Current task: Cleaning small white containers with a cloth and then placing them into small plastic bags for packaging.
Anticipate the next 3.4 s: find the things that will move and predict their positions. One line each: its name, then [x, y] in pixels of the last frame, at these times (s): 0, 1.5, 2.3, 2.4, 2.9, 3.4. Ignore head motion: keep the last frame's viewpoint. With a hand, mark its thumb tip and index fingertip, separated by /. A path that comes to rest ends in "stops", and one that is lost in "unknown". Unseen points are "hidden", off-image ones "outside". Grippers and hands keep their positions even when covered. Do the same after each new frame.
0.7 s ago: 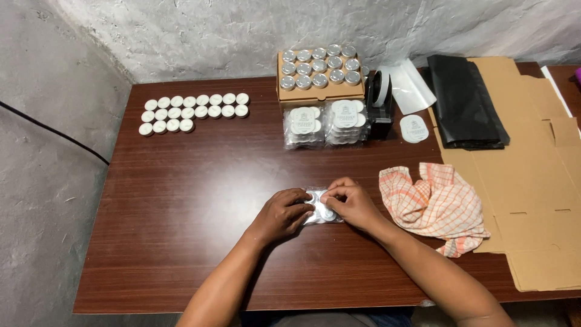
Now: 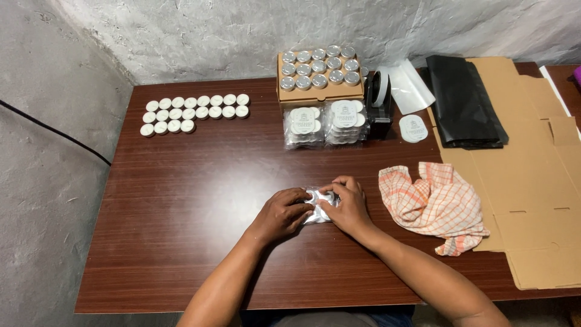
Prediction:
clear plastic bag of small white containers with label: [319, 206] [318, 191] [320, 185] [321, 186] [310, 172] [312, 131]
left hand: [312, 211]/[312, 209] [303, 192]/[306, 187] [309, 197]/[306, 179] [309, 197]/[306, 179] [299, 181]/[295, 168] [305, 140]/[297, 132]
right hand: [322, 206]/[322, 193] [331, 201]/[330, 187] [341, 194]/[338, 174] [342, 194]/[338, 174] [397, 192]/[404, 182] [389, 189]/[394, 179]

